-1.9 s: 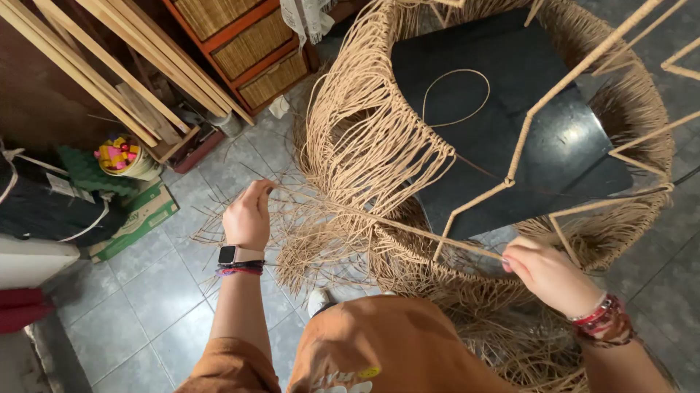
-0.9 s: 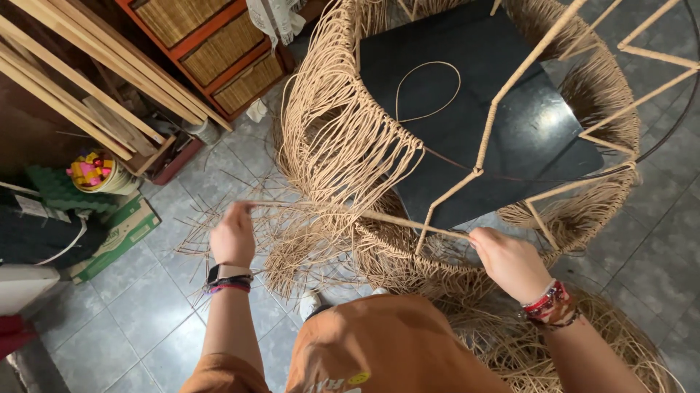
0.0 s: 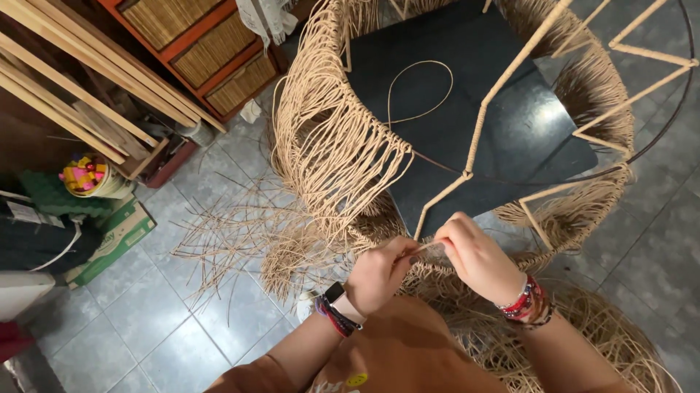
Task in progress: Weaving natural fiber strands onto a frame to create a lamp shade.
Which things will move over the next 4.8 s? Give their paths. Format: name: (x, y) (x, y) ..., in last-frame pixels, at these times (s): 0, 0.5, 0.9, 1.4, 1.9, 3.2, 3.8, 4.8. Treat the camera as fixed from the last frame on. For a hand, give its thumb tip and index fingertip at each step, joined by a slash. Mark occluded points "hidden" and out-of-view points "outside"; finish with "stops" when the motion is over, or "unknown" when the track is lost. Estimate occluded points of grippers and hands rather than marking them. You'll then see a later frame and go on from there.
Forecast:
tan fiber strand: (424, 247) (437, 136) (438, 167) (440, 181) (444, 183) (420, 193) (418, 198) (418, 189)
left hand: (413, 257)/(418, 248) (416, 204)/(423, 174) (433, 176)/(433, 177) (437, 201)/(438, 203) (449, 189)/(439, 181) (409, 291)/(406, 289) (424, 269)/(422, 275) (413, 221)/(423, 229)
right hand: (442, 242)/(441, 244) (466, 141)/(464, 135) (436, 172)/(451, 136) (426, 223)/(430, 215) (441, 205)/(441, 206) (422, 191)/(420, 196) (417, 193)/(416, 196) (418, 201)/(407, 190)

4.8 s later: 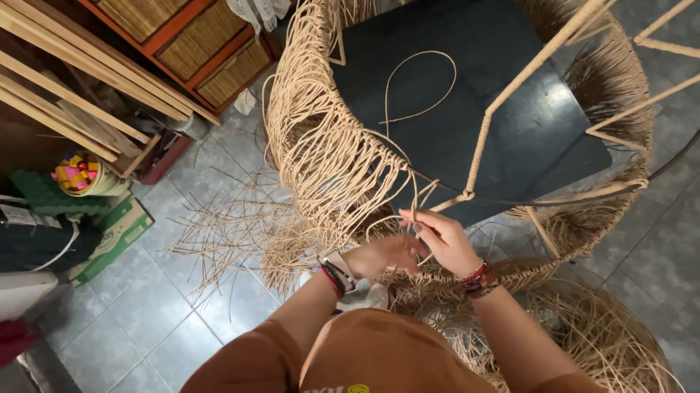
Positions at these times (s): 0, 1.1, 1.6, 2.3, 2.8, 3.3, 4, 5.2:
tan fiber strand: (415, 207) (412, 195) (407, 194) (413, 189) (421, 184) (413, 170) (413, 172) (394, 202)
left hand: (409, 240)/(420, 248) (387, 274)/(378, 283) (379, 249)/(378, 250) (398, 194)/(411, 189) (417, 167)/(418, 165) (410, 122)/(411, 123) (407, 106)/(405, 114) (361, 238)/(369, 241)
right hand: (414, 224)/(402, 211) (412, 214)/(397, 203) (409, 215)/(397, 203) (416, 209)/(413, 199) (427, 204)/(418, 204) (417, 217)/(409, 215) (423, 221)/(413, 220) (414, 177)/(418, 170)

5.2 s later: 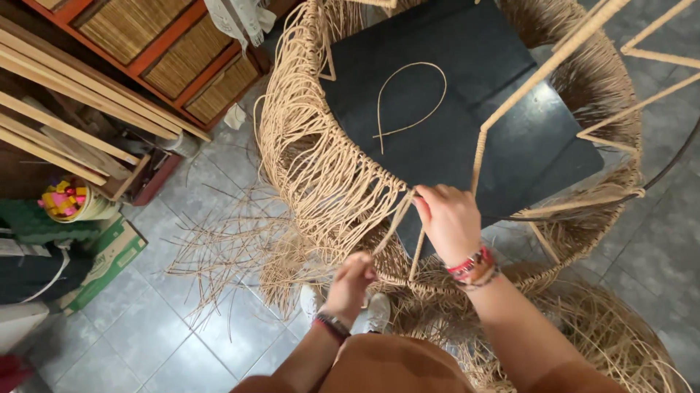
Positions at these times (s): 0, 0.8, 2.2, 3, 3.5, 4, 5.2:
tan fiber strand: (394, 224) (398, 291) hidden hidden hidden hidden hidden
left hand: (362, 260)/(370, 263) (435, 325)/(431, 343) outside outside outside outside outside
right hand: (413, 200)/(416, 192) (443, 384)/(457, 359) outside outside outside outside outside

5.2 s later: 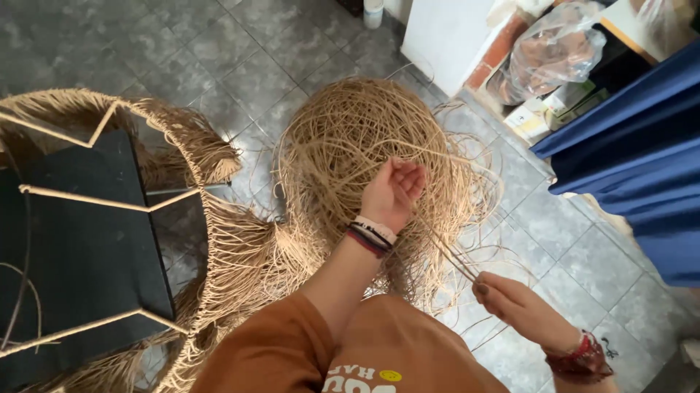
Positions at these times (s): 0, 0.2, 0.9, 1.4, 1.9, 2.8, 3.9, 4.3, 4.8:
tan fiber strand: (437, 242) (448, 208) (449, 240) (417, 273) (411, 267) (391, 266) (457, 341) (474, 339) (479, 277)
left hand: (394, 159)/(407, 169) (438, 179)/(453, 195) (403, 159)/(419, 172) (401, 174)/(406, 187) (378, 169)/(388, 175) (384, 192)/(408, 202) (427, 251)/(445, 286) (464, 317)/(444, 233) (375, 277)/(379, 276)
right hand: (475, 281)/(467, 285) (451, 236)/(446, 249) (474, 272)/(465, 287) (424, 308)/(414, 313) (421, 305)/(410, 307) (396, 285)/(383, 300) outside (508, 370)/(519, 387) (592, 309)/(598, 324)

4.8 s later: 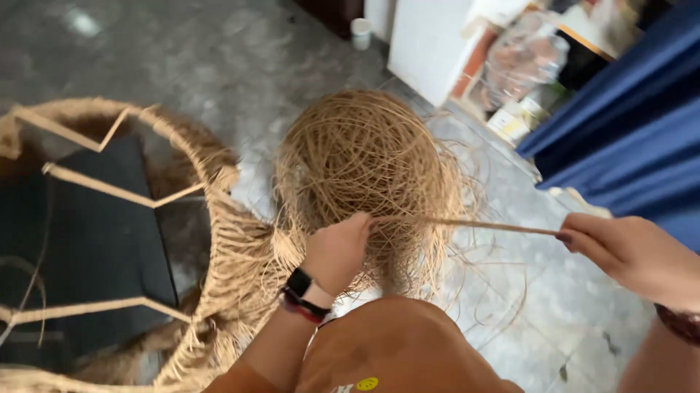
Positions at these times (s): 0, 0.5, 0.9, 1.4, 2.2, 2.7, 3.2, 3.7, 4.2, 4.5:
tan fiber strand: (459, 223) (342, 284) outside outside outside outside (65, 385) (17, 385) (41, 338) (62, 332)
left hand: (368, 233)/(372, 234) (282, 356)/(283, 345) outside outside outside outside outside outside (84, 326)/(71, 328) (105, 337)/(95, 334)
right hand: (557, 237)/(565, 252) (419, 251)/(419, 240) (311, 364)/(314, 354) (223, 384)/(231, 373) outside outside (82, 341)/(81, 353) (1, 333)/outside (16, 347)/outside (62, 337)/(46, 341)

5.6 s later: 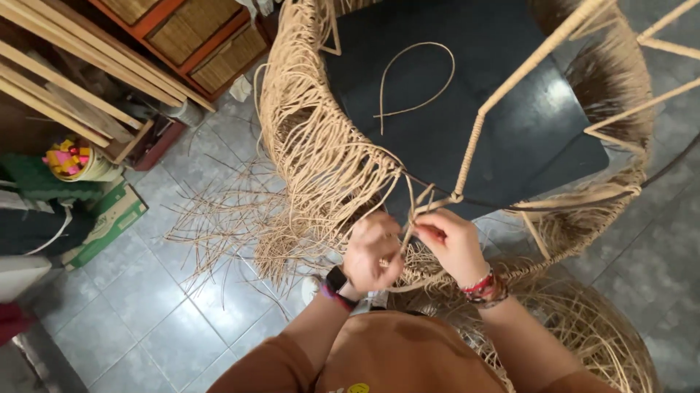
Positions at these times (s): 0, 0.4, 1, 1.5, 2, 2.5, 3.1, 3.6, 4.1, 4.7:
tan fiber strand: (412, 213) (411, 213) (408, 201) (406, 199) (403, 197) (401, 199) (400, 194) (400, 195) (388, 202) (414, 188)
left hand: (405, 248)/(396, 254) (394, 246)/(389, 268) (411, 254)/(405, 260) (405, 254)/(408, 263) (393, 291)/(387, 301) (405, 250)/(405, 260) (398, 252)/(398, 250) (393, 256)/(385, 256) (363, 274)/(353, 272) (407, 171)/(408, 168)
right hand: (419, 225)/(414, 220) (420, 222)/(416, 218) (414, 215)/(411, 212) (409, 210)/(406, 208) (407, 211)/(403, 208) (407, 212)/(403, 208) (404, 212)/(400, 206) (405, 212)/(400, 206) (401, 210)/(396, 204) (419, 218)/(408, 206)

